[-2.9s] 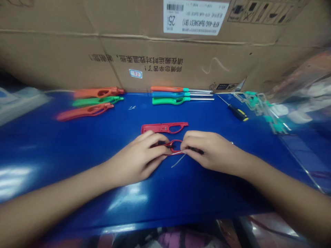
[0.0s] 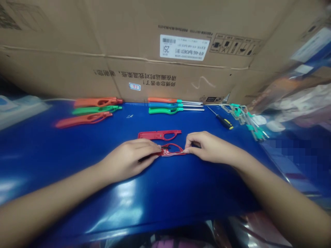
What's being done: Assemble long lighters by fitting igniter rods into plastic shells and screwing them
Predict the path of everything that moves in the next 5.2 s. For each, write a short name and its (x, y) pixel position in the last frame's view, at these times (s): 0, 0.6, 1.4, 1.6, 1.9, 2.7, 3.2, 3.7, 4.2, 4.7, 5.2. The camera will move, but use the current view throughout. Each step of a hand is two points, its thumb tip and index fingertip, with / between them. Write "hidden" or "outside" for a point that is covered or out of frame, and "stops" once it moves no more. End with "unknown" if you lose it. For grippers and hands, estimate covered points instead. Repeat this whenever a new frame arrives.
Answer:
red lighter shell with metal igniter rod: (165, 151) (165, 151) (166, 152) (166, 151) (166, 152) (166, 151) (166, 151) (168, 151) (169, 154) (166, 157) (164, 161)
small teal plastic trigger: hidden hidden hidden hidden hidden (188, 135) (188, 132) (186, 136) (179, 143) (173, 153) (170, 158)
left hand: (157, 158)/(164, 153) (155, 158)/(163, 155) (154, 159)/(161, 154) (154, 159)/(161, 155) (154, 159)/(161, 156) (156, 158)/(165, 154) (155, 158)/(165, 155) (154, 158)/(165, 155) (156, 162)/(168, 156) (157, 163)/(168, 158) (157, 165)/(167, 159)
right hand: (186, 150)/(188, 152) (231, 109)/(230, 106) (237, 117)/(232, 110) (236, 116)/(232, 111) (231, 106)/(227, 104) (189, 139)/(184, 131) (188, 134)/(189, 134) (190, 140)/(191, 138) (185, 144)/(188, 148) (181, 155)/(181, 158) (177, 161)/(181, 164)

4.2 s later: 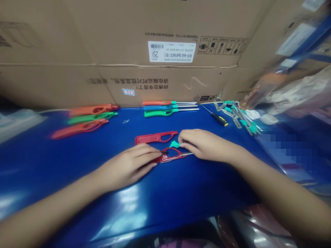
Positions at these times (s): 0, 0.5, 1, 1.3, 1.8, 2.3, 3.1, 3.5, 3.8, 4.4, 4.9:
red lighter shell with metal igniter rod: (165, 156) (163, 159) (161, 163) (161, 163) (160, 164) (160, 163) (162, 163) (162, 160) (163, 160) (164, 156) (164, 156)
small teal plastic trigger: (175, 144) (169, 154) (166, 159) (165, 160) (164, 160) (164, 160) (165, 160) (166, 158) (166, 158) (165, 155) (165, 155)
left hand: (153, 165)/(165, 157) (155, 166)/(165, 160) (154, 167)/(164, 161) (155, 167)/(164, 160) (155, 168)/(164, 160) (155, 168)/(165, 161) (157, 171)/(168, 163) (155, 167)/(169, 159) (154, 167)/(169, 159) (154, 163)/(161, 157) (154, 163)/(159, 153)
right hand: (181, 145)/(184, 148) (177, 156)/(178, 159) (174, 161)/(178, 165) (174, 163)/(179, 165) (173, 163)/(177, 164) (174, 164)/(180, 167) (175, 168)/(171, 166) (181, 166)/(180, 167) (181, 162)/(181, 165) (188, 133)/(185, 128) (226, 113)/(226, 109)

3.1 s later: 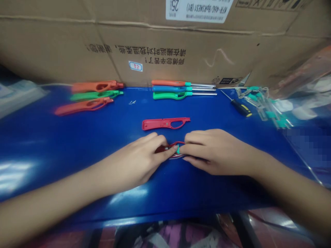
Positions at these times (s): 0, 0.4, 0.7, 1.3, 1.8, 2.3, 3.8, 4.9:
red lighter shell with metal igniter rod: (173, 152) (173, 149) (174, 149) (174, 144) (174, 144) (174, 144) (174, 142) (174, 142)
left hand: (166, 160)/(178, 152) (165, 155)/(181, 148) (164, 155)/(181, 148) (164, 151)/(171, 145) (164, 151)/(169, 141) (162, 153)/(172, 142) (163, 146)/(166, 147) (166, 148)/(170, 142)
right hand: (187, 158)/(182, 156) (195, 157)/(193, 158) (194, 153)/(193, 155) (205, 121)/(201, 115) (250, 101)/(250, 97) unknown

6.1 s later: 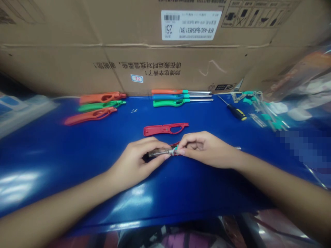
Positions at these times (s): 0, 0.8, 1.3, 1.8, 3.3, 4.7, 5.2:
right hand: (178, 152)/(179, 155) (177, 152)/(180, 156) (177, 151)/(180, 155) (177, 152)/(179, 156) (178, 149)/(180, 152) (177, 150)/(180, 154) (181, 142)/(179, 143)

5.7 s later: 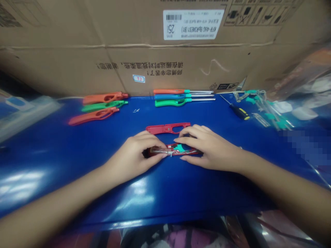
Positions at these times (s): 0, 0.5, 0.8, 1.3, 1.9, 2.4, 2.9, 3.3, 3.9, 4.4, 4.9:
red plastic half-shell cover: (168, 129) (168, 129) (168, 129) (168, 129) (168, 129) (168, 129) (168, 129) (168, 129) (168, 129) (177, 125) (173, 141)
left hand: (166, 154)/(169, 150) (164, 153)/(167, 151) (164, 153)/(166, 150) (163, 151)/(164, 152) (163, 151)/(165, 151) (162, 152)/(163, 152) (162, 152)/(163, 153) (163, 153)/(164, 152) (163, 146)/(165, 146) (155, 136)/(162, 124) (158, 151)/(165, 140)
right hand: (184, 157)/(175, 144) (183, 162)/(170, 148) (184, 162)/(170, 149) (182, 165)/(167, 153) (190, 151)/(186, 152) (193, 155)/(193, 157) (193, 152)/(192, 155) (200, 149)/(201, 150) (197, 132)/(184, 131) (197, 128)/(196, 129) (186, 146)/(179, 132)

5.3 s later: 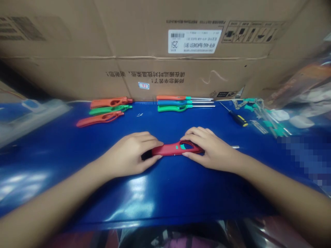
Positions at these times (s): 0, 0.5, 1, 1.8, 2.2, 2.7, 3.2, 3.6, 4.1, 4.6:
left hand: (160, 156)/(165, 149) (160, 156)/(165, 149) (161, 156)/(165, 150) (161, 157)/(163, 151) (162, 156)/(164, 150) (161, 157)/(163, 151) (162, 155)/(163, 148) (164, 159)/(166, 152) (171, 162)/(173, 152) (168, 162)/(173, 151)
right hand: (185, 154)/(180, 144) (186, 154)/(182, 145) (186, 155)/(182, 146) (186, 155)/(182, 146) (186, 155)/(182, 145) (186, 155)/(181, 145) (187, 151)/(182, 146) (188, 153)/(185, 150) (184, 155)/(180, 150) (184, 156)/(181, 150)

